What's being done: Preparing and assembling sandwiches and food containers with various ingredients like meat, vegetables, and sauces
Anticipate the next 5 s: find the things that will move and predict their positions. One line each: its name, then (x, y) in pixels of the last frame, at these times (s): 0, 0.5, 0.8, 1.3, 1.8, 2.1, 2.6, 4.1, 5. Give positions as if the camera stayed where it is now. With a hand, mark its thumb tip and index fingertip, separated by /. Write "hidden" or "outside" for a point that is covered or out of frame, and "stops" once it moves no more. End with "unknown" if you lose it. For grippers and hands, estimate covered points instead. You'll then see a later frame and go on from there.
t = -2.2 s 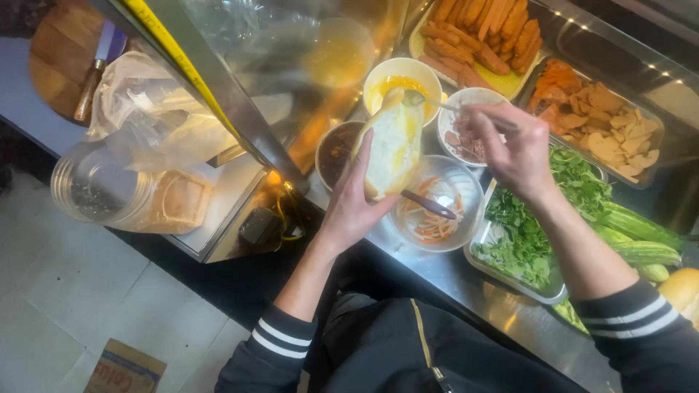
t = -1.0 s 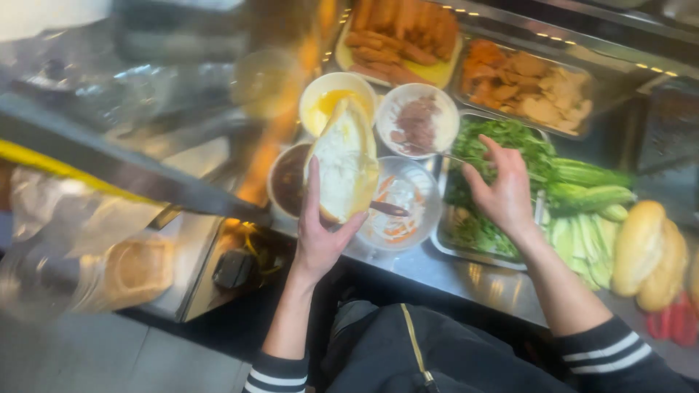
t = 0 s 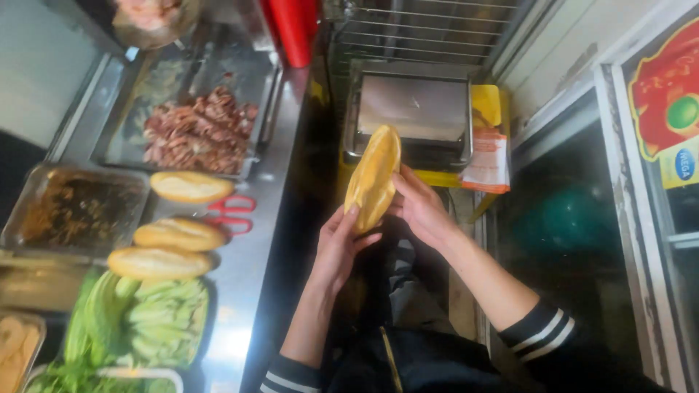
baguette roll: (374, 178) (406, 122) (408, 113) (413, 108) (413, 104) (408, 107) (402, 111) (405, 113) (402, 103)
pastry brush with orange handle: hidden (477, 131) (488, 102) (484, 95) (505, 76) (429, 85) (413, 89) (491, 106) (421, 93)
left hand: (356, 205)/(361, 197) (404, 132)/(396, 135) (409, 125)/(400, 133) (410, 121)/(407, 125) (406, 120)/(399, 124) (405, 125)/(395, 125) (396, 130)/(389, 131) (400, 130)/(396, 130) (388, 125)/(392, 120)
right hand: (393, 173)/(389, 158) (476, 149)/(486, 133) (489, 100)/(490, 100) (485, 93)/(483, 94) (516, 70)/(515, 76) (432, 83)/(431, 84) (416, 88)/(412, 89) (493, 102)/(493, 106) (428, 93)/(425, 89)

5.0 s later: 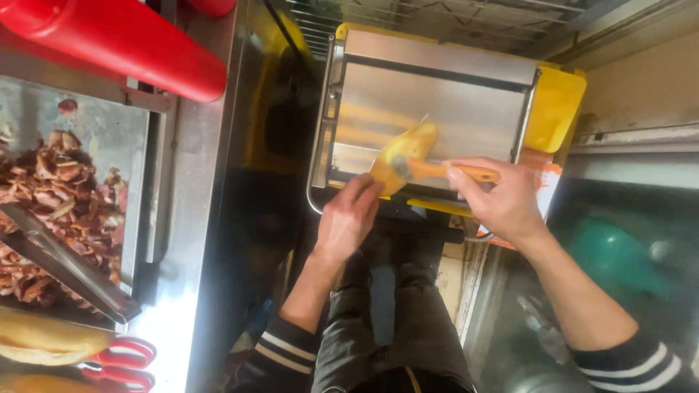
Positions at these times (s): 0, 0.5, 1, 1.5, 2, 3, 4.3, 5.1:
baguette roll: (403, 157) (402, 165) (416, 158) (402, 177) (314, 299) hidden hidden hidden
baguette roll: (50, 336) (50, 336) (50, 336) (50, 336) (50, 336) (50, 336) outside outside
pastry brush with orange handle: (437, 170) (420, 136) (478, 132) (562, 123) hidden hidden hidden hidden
red-handled scissors: (111, 364) (111, 364) (111, 364) (111, 364) (111, 364) (111, 364) (111, 364) outside
steel sandwich press lid: (428, 117) (428, 117) (428, 117) (428, 117) (426, 127) (425, 124) hidden (346, 282)
left hand: (375, 196)/(381, 189) (374, 204)/(383, 200) (382, 205)/(390, 196) (369, 214)/(363, 205) (288, 344)/(279, 335) (344, 270)/(339, 264) outside outside
right hand: (451, 174)/(448, 164) (429, 125)/(431, 127) (487, 135)/(485, 136) (572, 132)/(573, 122) (414, 240)/(421, 216) (428, 239)/(427, 214) outside/(121, 358) outside

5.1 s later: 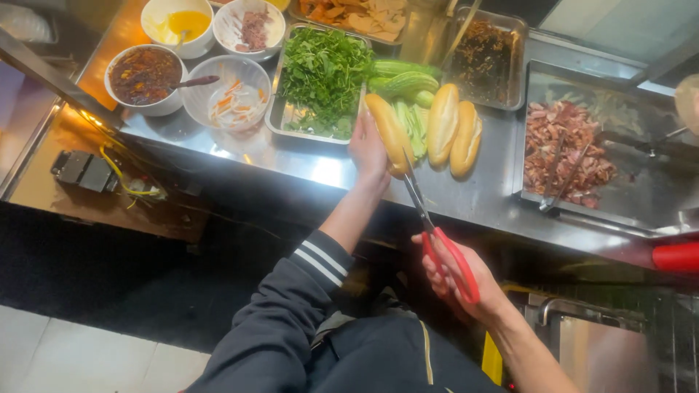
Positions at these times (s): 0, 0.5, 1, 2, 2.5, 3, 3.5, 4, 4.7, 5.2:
baguette roll: (390, 134) (410, 139) (438, 146) (409, 131) (280, 135) (209, 86) (128, 72) (111, 69) (123, 59) (133, 30)
small metal spoon: (180, 42) (180, 42) (180, 42) (180, 42) (180, 42) (180, 42) (180, 42) (193, 13) (191, 13) (155, 45)
red-handled scissors: (435, 238) (442, 215) (475, 189) (489, 174) stops
left hand: (367, 112)/(368, 110) (398, 110)/(388, 107) (439, 133)/(428, 123) (411, 154)/(398, 124) (257, 153)/(268, 131) (178, 97)/(138, 48) (153, 98)/(86, 62) (127, 89)/(70, 55) (135, 76)/(86, 42) (144, 57)/(90, 13)
right hand: (434, 238)/(413, 241) (442, 206)/(420, 212) (484, 171)/(447, 186) (412, 145)/(436, 89) (297, 140)/(265, 122) (230, 98)/(224, 36) (169, 36)/(151, 25) (199, 13)/(200, 12) outside/(207, 6) (201, 71)/(188, 67)

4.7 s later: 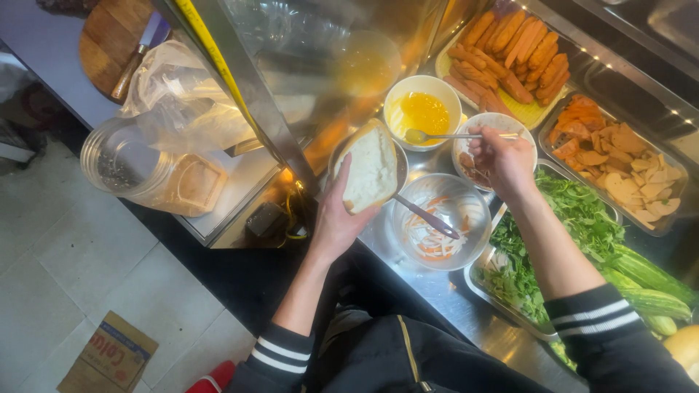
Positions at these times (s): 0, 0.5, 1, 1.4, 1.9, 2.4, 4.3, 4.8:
baguette roll: (368, 167) (393, 147) (398, 154) (388, 147) (498, 205) outside hidden outside
small metal spoon: (453, 136) (426, 205) (432, 151) (435, 145) (439, 137) hidden hidden hidden
left hand: (379, 207)/(348, 150) (398, 193)/(370, 130) (396, 201)/(381, 136) (385, 200)/(374, 144) (487, 265)/(485, 193) outside unknown
right hand: (481, 129)/(472, 131) (452, 238)/(442, 230) (453, 182)/(440, 174) (495, 207)/(487, 195) (552, 209)/(534, 186) outside unknown

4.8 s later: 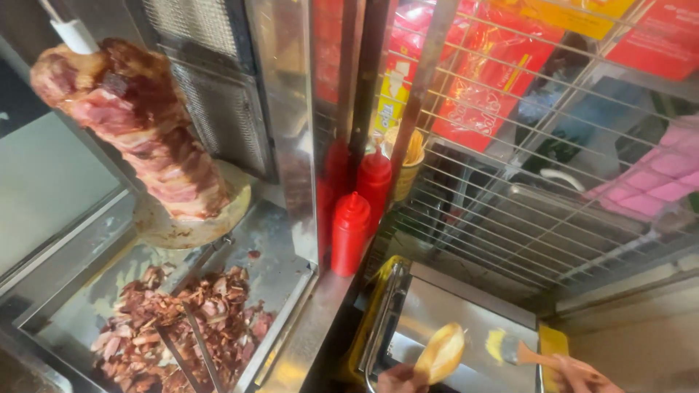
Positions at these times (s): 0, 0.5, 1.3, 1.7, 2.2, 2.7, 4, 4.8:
baguette roll: (439, 353) (447, 351) (443, 348) (441, 352) (449, 358) (448, 353) (470, 357) (478, 363)
pastry brush with orange handle: (532, 356) (479, 369) (487, 324) (501, 317) (572, 336) (561, 351) (497, 344) outside
left hand: (427, 372)/(427, 369) (433, 382)/(422, 365) (430, 380)/(417, 363) (426, 385)/(411, 369) (433, 389)/(422, 378) (437, 386)/(426, 379) (458, 387)/(459, 383) (459, 389)/(463, 383)
right hand: (561, 357)/(556, 361) (494, 368)/(490, 361) (485, 328)/(476, 324) (502, 321)/(495, 317) (584, 343)/(580, 343) (567, 350)/(561, 361) (505, 337)/(498, 345) outside

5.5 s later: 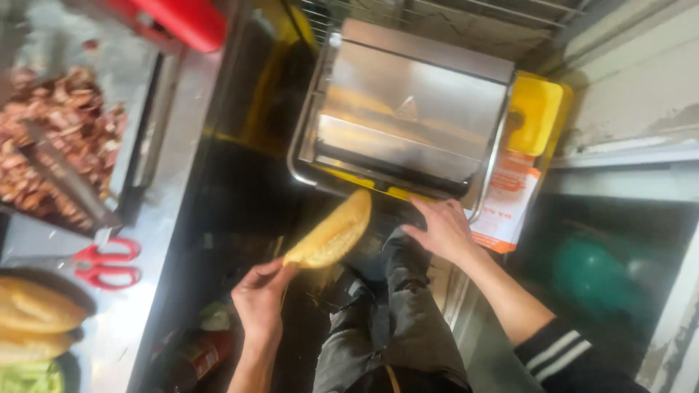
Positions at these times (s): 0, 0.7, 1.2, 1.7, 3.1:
baguette roll: (330, 231) (402, 160) hidden hidden hidden
steel sandwich press lid: (410, 109) (413, 96) (409, 111) (277, 305) hidden
left hand: (294, 265)/(284, 260) (400, 164)/(392, 169) (338, 256)/(342, 278) (71, 371)/(87, 330) outside
right hand: (404, 227)/(411, 198) (453, 186)/(460, 154) (414, 222)/(419, 200) (78, 271)/(82, 252) (22, 319)/(4, 267)

